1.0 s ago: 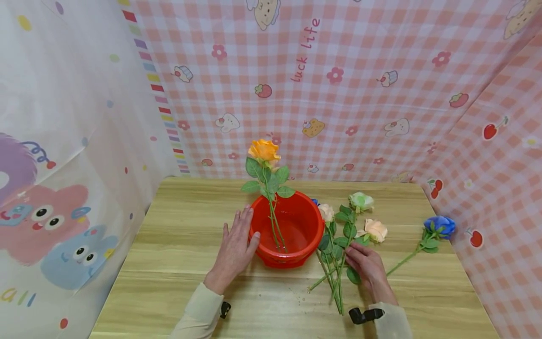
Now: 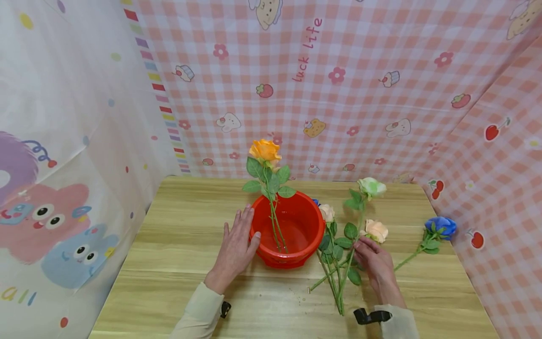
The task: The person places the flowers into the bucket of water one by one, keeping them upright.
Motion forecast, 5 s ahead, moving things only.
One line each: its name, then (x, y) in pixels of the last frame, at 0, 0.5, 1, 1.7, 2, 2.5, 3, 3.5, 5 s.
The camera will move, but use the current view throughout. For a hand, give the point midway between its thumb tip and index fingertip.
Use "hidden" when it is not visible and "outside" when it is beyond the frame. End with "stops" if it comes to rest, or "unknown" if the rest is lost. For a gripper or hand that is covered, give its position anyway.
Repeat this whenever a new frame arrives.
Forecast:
pale green rose: (362, 217) (367, 204) (369, 196) (369, 182) (369, 176) (370, 165) (366, 155) (361, 150) (324, 152)
right hand: (352, 236) (354, 230) (354, 224) (352, 214) (351, 210) (348, 201) (344, 195) (337, 190) (309, 189)

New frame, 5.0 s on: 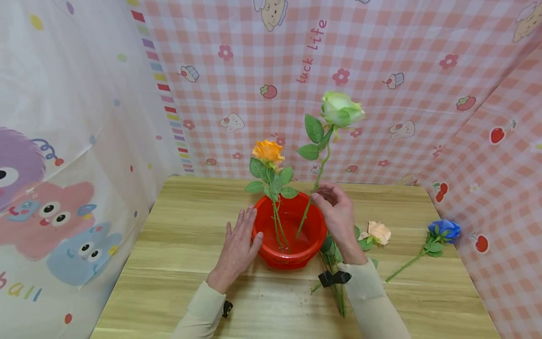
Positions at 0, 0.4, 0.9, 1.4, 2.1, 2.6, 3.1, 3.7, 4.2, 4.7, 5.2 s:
pale green rose: (327, 153) (318, 154) (312, 157) (306, 161) (294, 168) (290, 173) (284, 177) stops
right hand: (312, 189) (306, 188) (301, 188) (297, 191) (289, 198) (286, 203) (283, 209) (283, 213) (282, 210) (287, 201) (301, 196)

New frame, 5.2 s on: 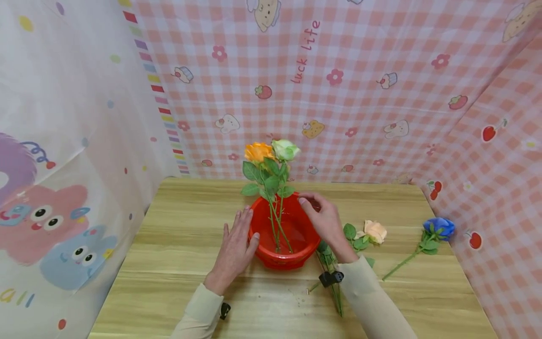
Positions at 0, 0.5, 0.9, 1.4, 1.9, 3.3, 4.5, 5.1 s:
white rose: hidden hidden hidden (323, 264) (323, 264) (323, 264) (320, 255) (323, 248)
right hand: (297, 196) (312, 200) (323, 208) (328, 222) (325, 233) (314, 246) (316, 251) (320, 246)

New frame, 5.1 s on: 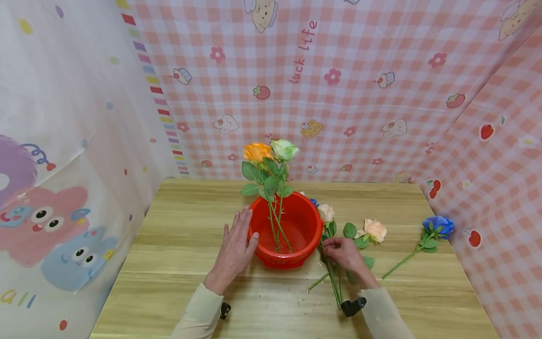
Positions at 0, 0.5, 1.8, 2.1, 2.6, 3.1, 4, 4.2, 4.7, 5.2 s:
white rose: (322, 247) (327, 233) (352, 197) (356, 189) (360, 178) (359, 169) (344, 160) (336, 162) (322, 169) (312, 173)
right hand: (320, 245) (326, 236) (346, 213) (348, 209) (349, 199) (348, 189) (331, 180) (326, 181) (315, 185) (305, 189)

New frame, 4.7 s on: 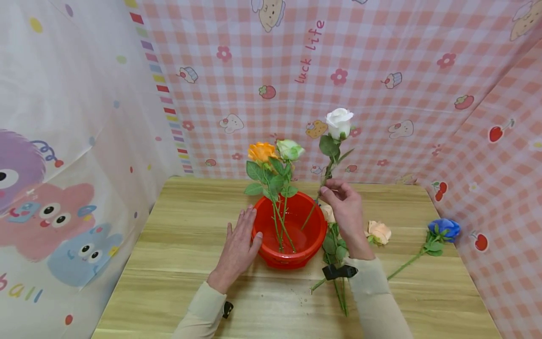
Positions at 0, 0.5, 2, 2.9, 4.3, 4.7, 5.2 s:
white rose: (329, 169) (318, 174) (297, 186) (288, 189) (280, 193) stops
right hand: (319, 185) (310, 190) (294, 201) (288, 204) (284, 208) (282, 207) (288, 202)

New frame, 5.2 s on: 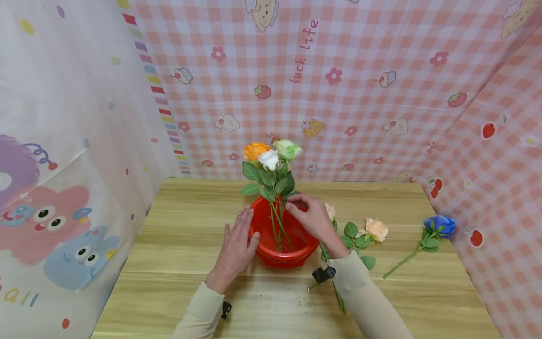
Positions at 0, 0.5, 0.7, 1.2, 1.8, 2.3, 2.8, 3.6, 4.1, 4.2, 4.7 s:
right hand: (285, 201) (306, 199) (314, 200) (333, 210) (340, 229) (337, 237) (340, 246) (337, 249) stops

